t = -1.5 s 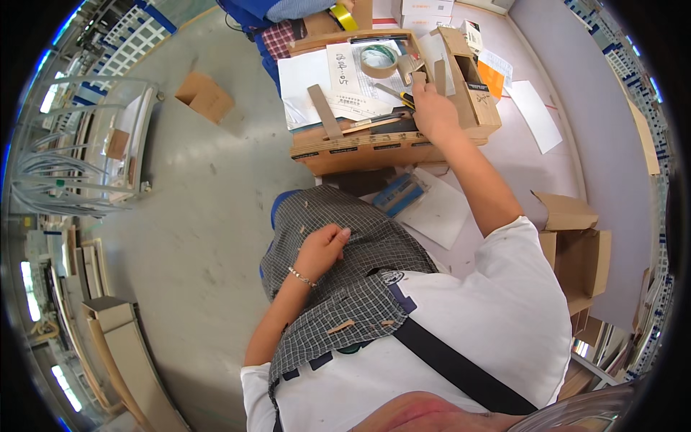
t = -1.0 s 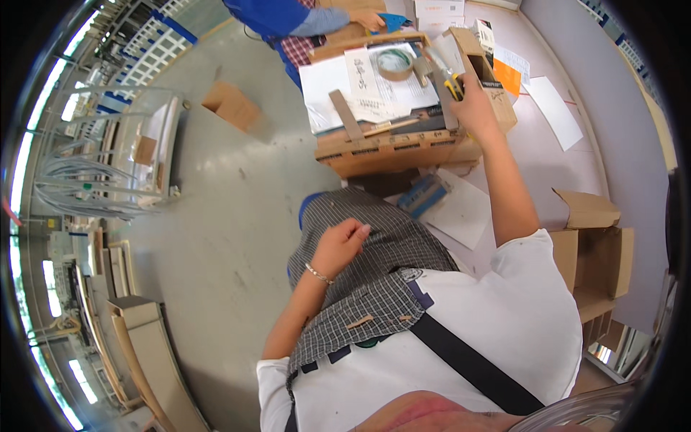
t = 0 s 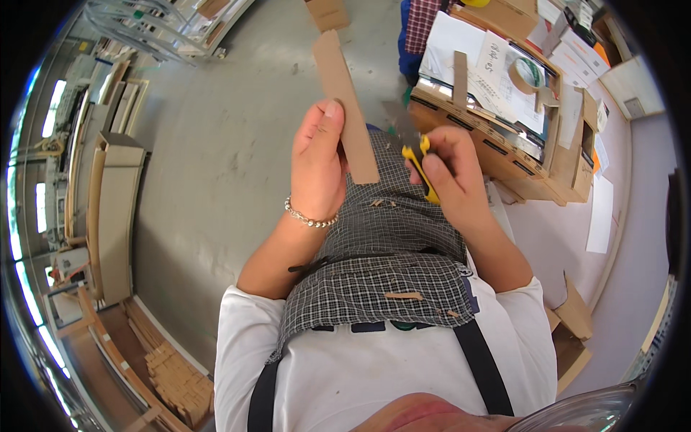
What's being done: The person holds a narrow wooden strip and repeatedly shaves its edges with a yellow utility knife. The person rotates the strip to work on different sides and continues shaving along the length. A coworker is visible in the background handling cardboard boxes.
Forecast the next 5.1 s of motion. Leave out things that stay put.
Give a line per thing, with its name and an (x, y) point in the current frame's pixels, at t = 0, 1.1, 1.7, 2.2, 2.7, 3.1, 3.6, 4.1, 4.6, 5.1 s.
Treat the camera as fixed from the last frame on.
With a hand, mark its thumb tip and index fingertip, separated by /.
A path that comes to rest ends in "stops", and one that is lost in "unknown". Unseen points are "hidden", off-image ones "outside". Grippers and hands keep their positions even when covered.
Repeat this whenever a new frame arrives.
yellow and black utility knife: (416, 153) (400, 184) (436, 117) (446, 102) (445, 101) (412, 138) (413, 130) (408, 133) (387, 146) (389, 131)
narrow wooden strip: (347, 108) (359, 121) (380, 138) (381, 145) (368, 149) (328, 127) (322, 143) (320, 153) (340, 176) (302, 97)
left hand: (331, 106)/(349, 110) (342, 119)/(363, 119) (367, 143)/(375, 141) (367, 153)/(373, 150) (353, 155)/(361, 150) (323, 129)/(317, 120) (323, 140)/(313, 136) (325, 150)/(314, 147) (336, 160)/(327, 144) (313, 113)/(331, 107)
right hand: (424, 161)/(426, 141) (410, 187)/(412, 162) (441, 130)/(446, 109) (450, 115)/(455, 92) (454, 113)/(450, 92) (424, 147)/(421, 123) (421, 142)/(417, 124) (418, 140)/(416, 123) (389, 177)/(381, 111) (385, 154)/(389, 109)

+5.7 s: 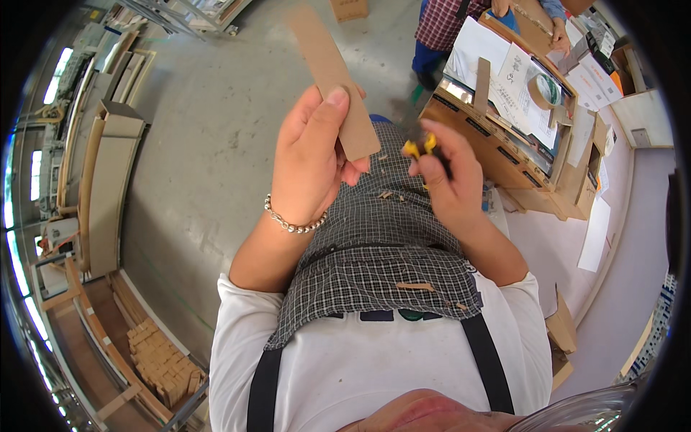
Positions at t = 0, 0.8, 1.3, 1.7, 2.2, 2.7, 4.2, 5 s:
yellow and black utility knife: (420, 149) (437, 126) (463, 110) (481, 106) (494, 96) (479, 88) (413, 185) (443, 132)
narrow wooden strip: (335, 84) (382, 96) (398, 109) (409, 123) (436, 174) (422, 144) (385, 110) (387, 116)
left hand: (333, 88)/(358, 101) (364, 106)/(376, 135) (382, 127)/(385, 156) (397, 155)/(387, 175) (407, 177)/(418, 211) (403, 156)/(404, 185) (366, 131)/(404, 125) (377, 137)/(410, 122)
right hand: (421, 159)/(418, 127) (439, 139)/(431, 110) (461, 122)/(455, 94) (478, 121)/(477, 88) (493, 103)/(480, 56) (461, 93)/(472, 65) (422, 190)/(417, 161) (443, 151)/(449, 113)

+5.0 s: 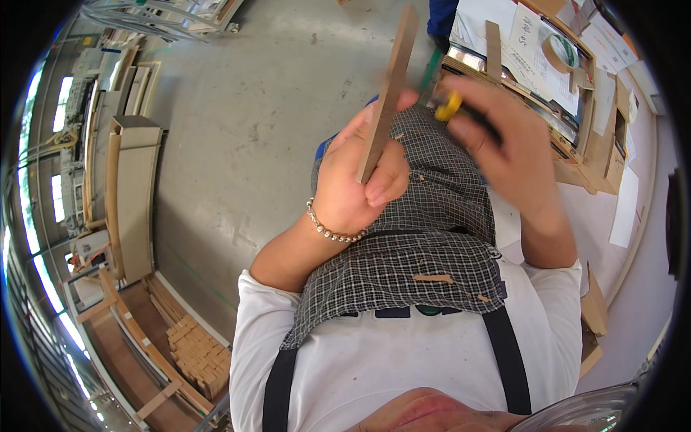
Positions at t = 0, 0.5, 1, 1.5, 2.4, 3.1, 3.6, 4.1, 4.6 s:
yellow and black utility knife: (449, 106) (491, 67) (539, 54) (472, 110) (487, 86) (479, 88) (562, 61) (477, 93) (478, 85)
narrow wooden strip: (387, 95) (439, 151) (450, 79) (355, 111) (388, 118) (412, 175) (461, 88) (361, 89) (374, 56)
left hand: (378, 120)/(413, 99) (424, 126)/(460, 151) (414, 155)/(420, 127) (356, 101)/(370, 84) (372, 139)/(386, 94) (424, 149)/(442, 158) (400, 151)/(410, 153) (364, 90)/(370, 76) (379, 56)/(380, 46)
right hand: (453, 127)/(453, 84) (469, 88)/(471, 32) (511, 46)/(517, 25) (472, 129)/(469, 92) (483, 114)/(491, 77) (455, 122)/(466, 51) (539, 66)/(547, 34) (473, 105)/(467, 83) (479, 100)/(474, 75)

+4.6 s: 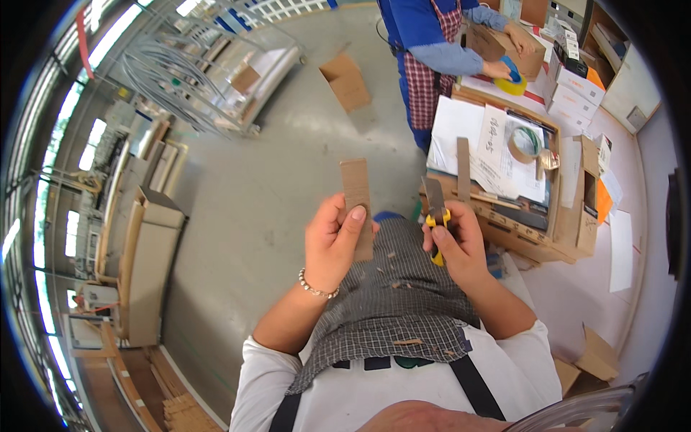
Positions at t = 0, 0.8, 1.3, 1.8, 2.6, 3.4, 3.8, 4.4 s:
yellow and black utility knife: (437, 218) (467, 187) (445, 226) (435, 235) (410, 238) (443, 218) (522, 207) (556, 219)
narrow wooden strip: (357, 210) (408, 207) (387, 229) (374, 248) (362, 234) (391, 261) (444, 226) (476, 169)
left hand: (360, 212)/(362, 200) (418, 216)/(425, 196) (397, 243)/(399, 215) (381, 267)/(386, 229) (360, 245)/(369, 213) (394, 238)/(407, 256) (425, 241)/(420, 250) (453, 254)/(451, 258)
right hand: (437, 231)/(435, 210) (463, 207)/(468, 178) (453, 233)/(442, 208) (440, 248)/(430, 220) (410, 252)/(409, 222) (431, 233)/(443, 186) (509, 212)/(521, 190) (550, 231)/(565, 213)

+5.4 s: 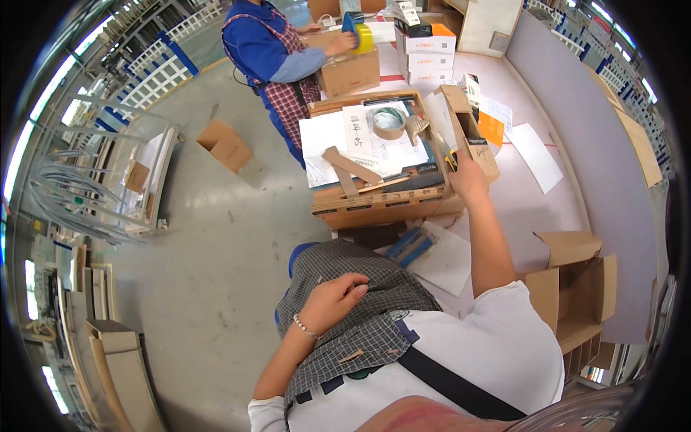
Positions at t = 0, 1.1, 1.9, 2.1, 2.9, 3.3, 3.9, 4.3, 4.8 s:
right hand: (455, 173)/(457, 157) (460, 171)/(461, 159) (458, 173)/(461, 158) (458, 173)/(461, 155) (461, 166)/(465, 146) (459, 165)/(464, 144) (457, 165)/(462, 144) stops

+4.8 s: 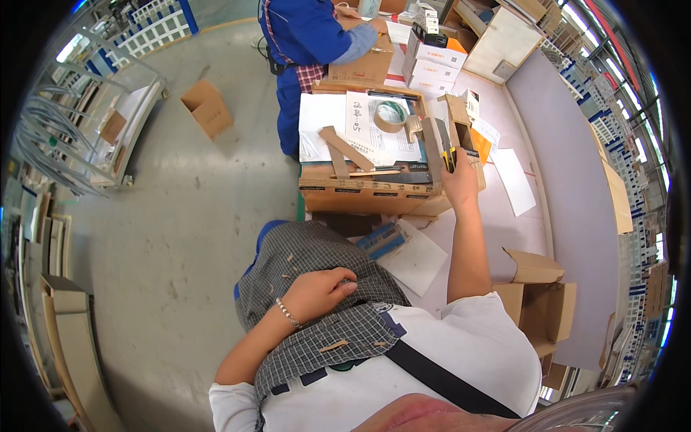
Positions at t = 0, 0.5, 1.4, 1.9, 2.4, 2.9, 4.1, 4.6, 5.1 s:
yellow and black utility knife: (449, 158) (446, 158) (363, 120) (364, 132) (369, 158) (362, 163) stops
narrow wooden strip: (433, 151) (429, 151) (335, 115) (334, 128) (336, 148) (327, 154) stops
right hand: (446, 167)/(454, 148) (442, 167)/(451, 149) (351, 129)/(357, 115) (352, 144)/(357, 127) (356, 171)/(358, 152) (350, 178)/(353, 156) stops

